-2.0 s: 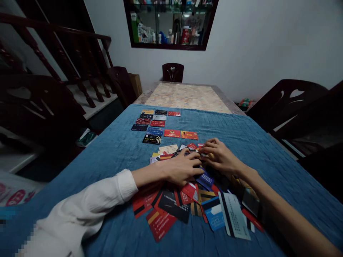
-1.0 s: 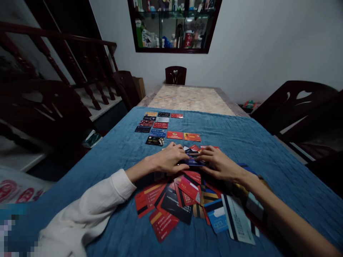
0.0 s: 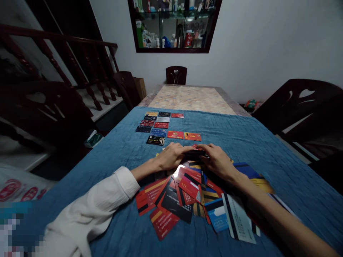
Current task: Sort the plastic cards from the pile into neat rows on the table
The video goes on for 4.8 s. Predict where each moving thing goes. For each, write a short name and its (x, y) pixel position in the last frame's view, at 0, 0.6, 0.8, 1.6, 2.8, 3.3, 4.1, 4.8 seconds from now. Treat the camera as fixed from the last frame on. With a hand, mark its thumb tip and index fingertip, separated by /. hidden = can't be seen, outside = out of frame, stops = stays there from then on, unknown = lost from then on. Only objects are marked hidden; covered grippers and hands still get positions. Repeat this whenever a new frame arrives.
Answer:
dark blue card with white text: (195, 153) (192, 152) (192, 152) (189, 147) (158, 130) stops
left hand: (183, 156)/(195, 150) (181, 154)/(191, 147) (182, 155)/(192, 147) (179, 151)/(186, 139) (152, 135)/(157, 127) (151, 135)/(156, 132) (150, 134)/(156, 133) (151, 134)/(155, 135)
right hand: (201, 155)/(195, 148) (201, 153)/(195, 147) (201, 153)/(194, 146) (197, 152)/(193, 140) (167, 135)/(164, 129) (166, 136)/(164, 132) (166, 137)/(164, 133) (169, 136)/(167, 135)

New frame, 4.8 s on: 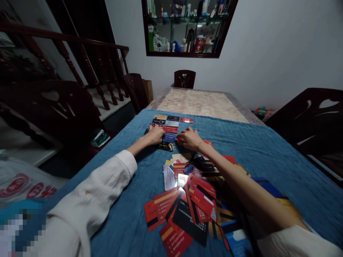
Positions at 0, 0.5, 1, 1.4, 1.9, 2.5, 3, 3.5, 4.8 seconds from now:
pale gold card: (180, 158) (180, 158) (184, 158) (183, 158) (185, 157) (184, 152) (187, 153) (190, 153) (192, 151)
left hand: (160, 138)/(164, 139) (173, 145)/(175, 147) (178, 156)/(180, 159) (179, 155)/(181, 157) (178, 157)/(180, 161) (176, 148)/(181, 151) (177, 149)/(182, 152) (183, 149)/(186, 153) (181, 149)/(186, 150)
right hand: (179, 142)/(177, 140) (190, 149)/(187, 147) (188, 156)/(185, 155) (187, 156)/(185, 154) (188, 156)/(187, 156) (188, 147)/(185, 145) (192, 161)/(188, 149) (198, 153)/(193, 152) (201, 154)/(195, 147)

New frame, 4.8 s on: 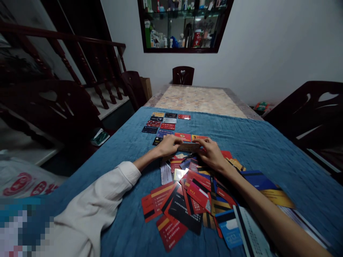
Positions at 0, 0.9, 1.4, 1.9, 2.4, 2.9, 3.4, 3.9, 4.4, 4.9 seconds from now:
pale gold card: (189, 147) (190, 150) (189, 146) (189, 146) (188, 145) (179, 145) (157, 139) (146, 140) stops
left hand: (178, 146)/(182, 146) (177, 149)/(182, 153) (179, 145)/(182, 145) (180, 145)/(184, 143) (179, 149)/(183, 138) (170, 149)/(175, 140) (149, 143)/(154, 135) (137, 143)/(143, 138) stops
right hand: (198, 149)/(191, 143) (199, 151)/(193, 147) (196, 150)/(192, 142) (197, 150)/(193, 141) (197, 149)/(194, 140) (187, 150)/(184, 142) (164, 143)/(164, 138) (151, 145)/(153, 143) stops

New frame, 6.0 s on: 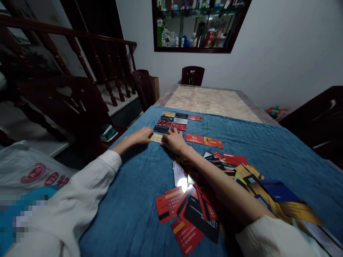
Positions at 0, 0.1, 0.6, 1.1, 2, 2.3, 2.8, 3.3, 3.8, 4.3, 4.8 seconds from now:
black card with small white lettering: hidden hidden hidden hidden hidden hidden (208, 151) (208, 150) (206, 150) (200, 148) (199, 146)
left hand: (149, 140)/(152, 139) (149, 139)/(151, 138) (168, 140)/(171, 139) (190, 152)/(192, 152) (203, 153)/(204, 155) (204, 152)/(205, 154) (204, 153)/(205, 155) (205, 150)/(203, 152) (201, 149)/(201, 150) (195, 138)/(198, 139) (193, 132)/(197, 133)
right hand: (160, 143)/(163, 140) (162, 141)/(164, 137) (188, 136)/(186, 137) (215, 144)/(212, 145) (209, 151)/(207, 152) (211, 152)/(208, 153) (213, 156)/(210, 157) (213, 155)/(208, 152) (210, 154)/(210, 156) (208, 151)/(205, 149) (207, 144)/(202, 143)

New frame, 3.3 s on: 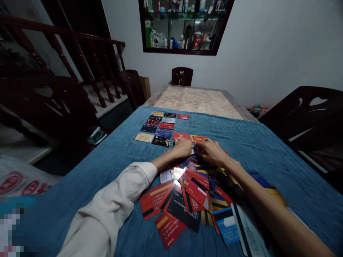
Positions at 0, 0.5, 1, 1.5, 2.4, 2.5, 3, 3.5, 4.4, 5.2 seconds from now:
black card with small white lettering: (193, 148) (192, 147) (186, 146) (185, 144) (191, 145) (190, 146) (187, 146) (186, 148) (186, 147) (181, 148)
left hand: (191, 148)/(190, 149) (187, 147)/(188, 148) (181, 136)/(184, 138) (179, 131)/(183, 131) (182, 146)/(186, 147) (181, 144)/(184, 146) (178, 145)/(183, 145) (178, 147)/(183, 143) (180, 152)/(183, 145) (172, 153)/(178, 144)
right hand: (198, 152)/(194, 150) (196, 151)/(196, 153) (194, 149)/(192, 147) (192, 142)/(188, 141) (196, 143)/(194, 147) (197, 143)/(194, 146) (196, 147)/(191, 144) (196, 150)/(189, 144) (193, 153)/(188, 142) (186, 154)/(187, 143)

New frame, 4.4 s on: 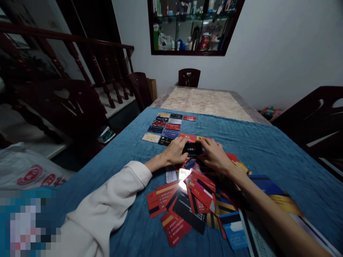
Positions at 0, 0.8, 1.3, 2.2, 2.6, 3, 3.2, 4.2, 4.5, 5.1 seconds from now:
black card with small white lettering: (192, 148) (188, 149) (162, 150) (147, 147) (147, 146) (146, 145) (146, 145) (145, 142) stops
left hand: (186, 152)/(189, 146) (178, 153)/(185, 145) (155, 156)/(162, 147) (140, 152)/(146, 144) (140, 151)/(147, 143) (139, 148)/(145, 144) (139, 148)/(145, 145) (147, 143)/(148, 146) (167, 145)/(168, 149) (224, 185)/(228, 184)
right hand: (200, 155)/(195, 143) (192, 155)/(193, 144) (167, 157)/(170, 147) (150, 152)/(153, 147) (150, 151)/(154, 146) (151, 150)/(154, 147) (151, 151)/(154, 147) (178, 146)/(177, 145) (201, 150)/(199, 149) (255, 176)/(247, 173)

